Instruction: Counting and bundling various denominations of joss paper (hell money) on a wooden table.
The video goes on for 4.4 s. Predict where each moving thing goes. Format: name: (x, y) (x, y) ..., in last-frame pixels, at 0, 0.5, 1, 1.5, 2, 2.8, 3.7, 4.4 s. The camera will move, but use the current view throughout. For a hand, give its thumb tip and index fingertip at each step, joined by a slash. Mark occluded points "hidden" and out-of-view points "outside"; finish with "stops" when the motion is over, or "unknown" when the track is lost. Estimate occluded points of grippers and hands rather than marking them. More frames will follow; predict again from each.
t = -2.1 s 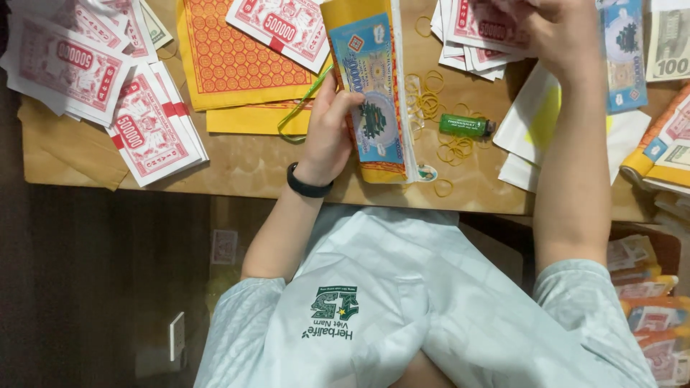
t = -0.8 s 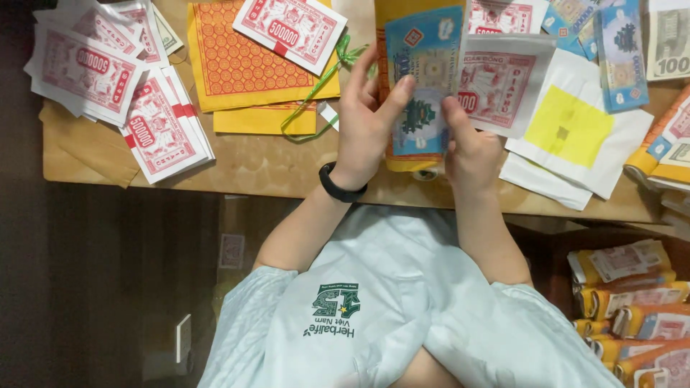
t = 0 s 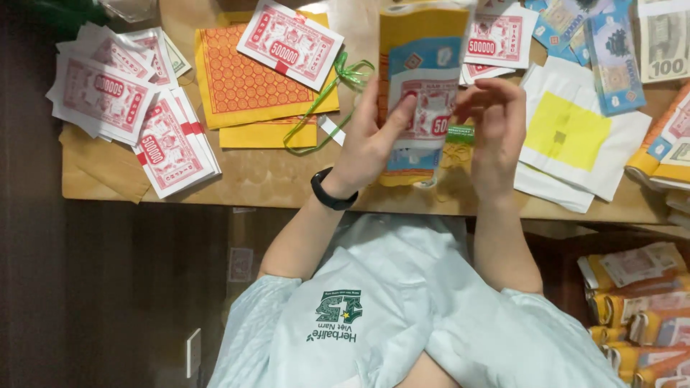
folded yellow joss paper bundle with blue note: (420, 92) (424, 112) (412, 122) (420, 131) (431, 138) (419, 62) (505, 49) (474, 77)
loose red 500000 joss notes: (427, 108) (427, 126) (412, 135) (418, 145) (428, 155) hidden (475, 78) (475, 95)
left hand: (409, 103)/(410, 71) (406, 115)/(408, 92) (391, 119)/(400, 103) (403, 128)/(415, 121) (407, 132)/(419, 117) (455, 126)/(446, 103) (415, 76)/(412, 30) (451, 96)/(452, 73)
right hand: (479, 116)/(474, 92) (463, 118)/(443, 105) (440, 131)/(445, 124) (442, 143)/(437, 123) (482, 129)/(459, 108) (457, 109)/(466, 97) (505, 69)/(519, 46) (495, 82)/(496, 66)

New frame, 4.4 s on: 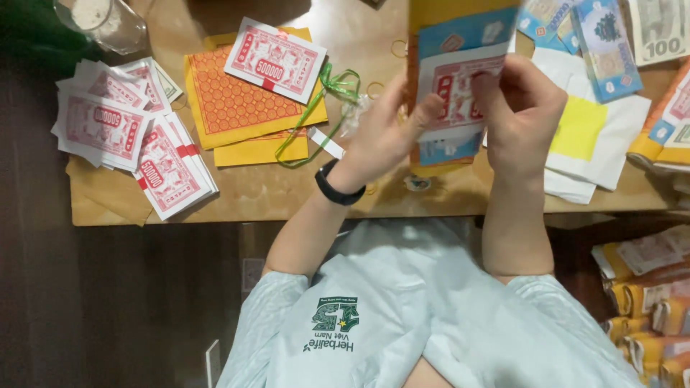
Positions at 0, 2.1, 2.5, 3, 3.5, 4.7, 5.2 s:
folded yellow joss paper bundle with blue note: (458, 75) hidden hidden hidden hidden (664, 79) (664, 79)
loose red 500000 joss notes: (461, 93) hidden hidden hidden hidden (689, 76) (689, 76)
yellow joss sheet with orange coin pattern: (246, 99) (246, 99) (249, 98) (236, 107) (183, 108) (356, 57) (380, 55)
white joss sheet with yellow square: (582, 129) (582, 129) (582, 129) (582, 129) (582, 129) (552, 100) (558, 100)
banded stack of red 500000 notes: (275, 60) (275, 60) (275, 60) (267, 69) (263, 77) (271, 70) (271, 70)
left hand: (436, 97)/(437, 74) (248, 94)/(241, 79) (274, 131)/(275, 90) (272, 112)/(271, 95) (243, 115)/(240, 95) (299, 106)/(297, 85) (319, 100)/(326, 78)
right hand: (480, 78)/(480, 62) (568, 96)/(569, 82) (544, 96)/(542, 80) (307, 78)/(303, 59) (298, 65)/(293, 44) (544, 73)/(551, 50) (554, 69)/(570, 49)

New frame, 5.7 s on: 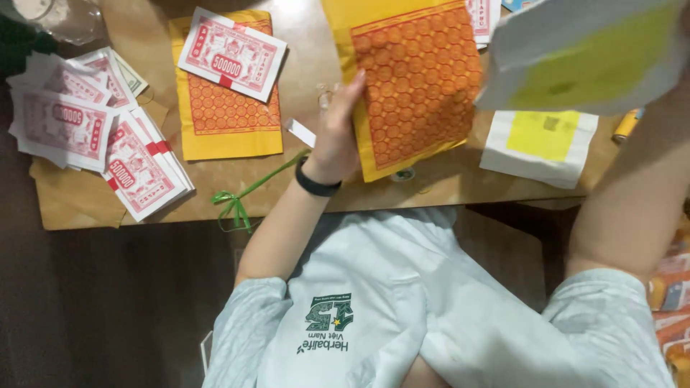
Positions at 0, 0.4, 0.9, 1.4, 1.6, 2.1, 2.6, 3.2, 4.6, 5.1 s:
yellow joss sheet with orange coin pattern: (410, 81) (380, 79) (368, 99) (471, 104) (447, 109) (433, 15) (436, 149) (419, 109) (387, 146) (389, 137)
white joss sheet with yellow square: (500, 84) (451, 72) (433, 84) (453, 147) (434, 145) (426, 97) (332, 189) (461, 80) (424, 151) (423, 143)
left hand: (355, 80)/(381, 64) (363, 77)/(399, 57) (393, 88)/(408, 63) (404, 155)/(423, 122) (399, 159)/(402, 132) (353, 124)/(359, 93) (326, 183)/(354, 160) (409, 128)/(413, 105) (383, 156)/(383, 119) (383, 151)/(386, 116)

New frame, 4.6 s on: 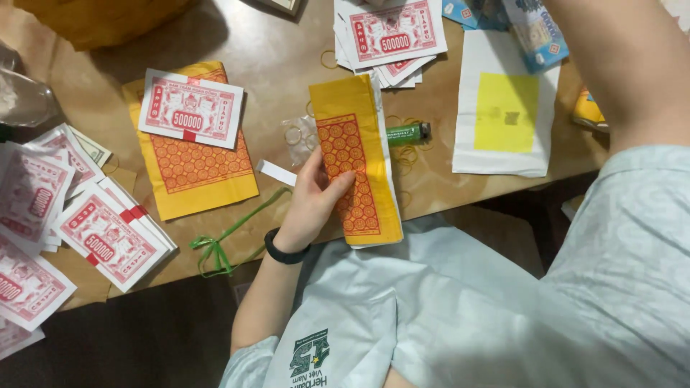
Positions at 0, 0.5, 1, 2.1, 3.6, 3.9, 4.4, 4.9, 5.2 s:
yellow joss sheet with orange coin pattern: (356, 162) (355, 154) (331, 124) (314, 128) (319, 147) (304, 141) (304, 123) (299, 113) (298, 129)
white joss sheet with yellow square: (390, 162) (388, 154) (353, 96) (340, 109) (328, 113) (311, 111) (314, 89) (320, 97) (302, 97)
blue joss banknote: hidden hidden hidden (314, 131) (322, 150) (307, 147) (302, 121) (305, 121) (304, 135)
left hand: (352, 173)/(347, 137) (351, 168)/(349, 134) (333, 139)/(320, 106) (314, 140)/(304, 116) (283, 144)/(298, 113) (268, 142)/(285, 118) (291, 139)/(304, 113) (288, 140)/(293, 109) (275, 143)/(280, 116)

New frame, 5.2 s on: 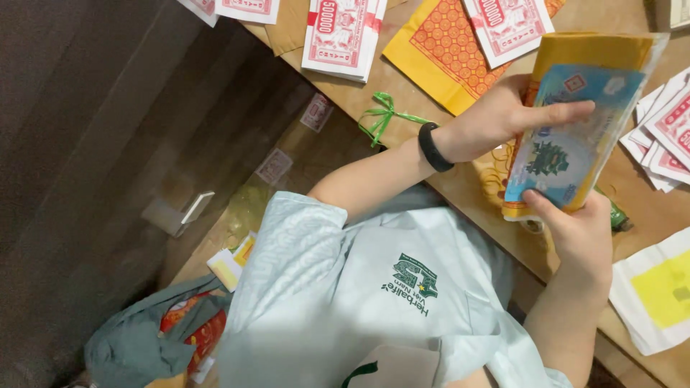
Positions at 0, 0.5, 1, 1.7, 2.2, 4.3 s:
yellow joss sheet with orange coin pattern: (574, 125) (571, 145) (550, 183) (536, 169) (566, 136) (531, 188)
white joss sheet with yellow square: (625, 113) (623, 137) (540, 194) (544, 204) (596, 175) (523, 215)
blue joss banknote: (569, 135) (567, 156) hidden hidden hidden hidden
green lighter: (618, 217) (618, 217) (618, 217) (608, 209) (602, 204) (564, 193)
left hand: (573, 117)/(586, 103) (570, 142)/(586, 118) (491, 167)/(536, 162) (513, 173)/(554, 159) (514, 148)/(555, 125) (546, 132)/(563, 123)
right hand: (528, 197)/(529, 181) (534, 213)/(534, 194) (569, 222)/(569, 191) (568, 215)/(577, 175) (573, 211)/(592, 191) (658, 59)/(687, 32)

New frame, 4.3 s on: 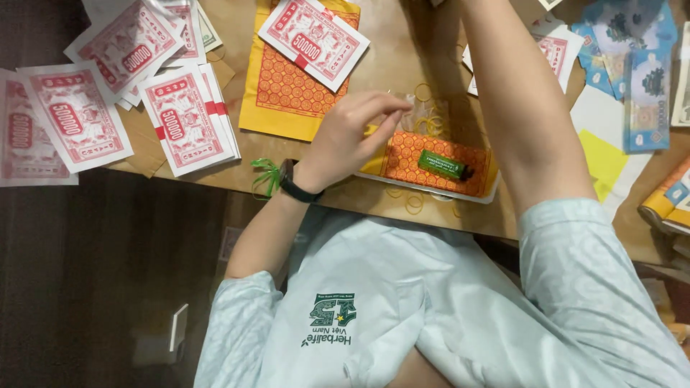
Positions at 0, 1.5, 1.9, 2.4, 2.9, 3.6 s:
white-banded stack of 100-dollar joss notes: hidden (552, 145) (460, 166) (460, 163) (466, 139) (463, 170)
left hand: (397, 122)/(405, 109) (300, 64)/(289, 47) (436, 125)/(453, 98) (437, 125)/(453, 101) (437, 146)/(441, 130) (456, 176)/(472, 146)
right hand: (452, 16)/outside (571, 147)/(547, 114) (475, 155)/(486, 110) (476, 154)/(479, 108) (455, 154)/(517, 116) (461, 177)/(472, 169)

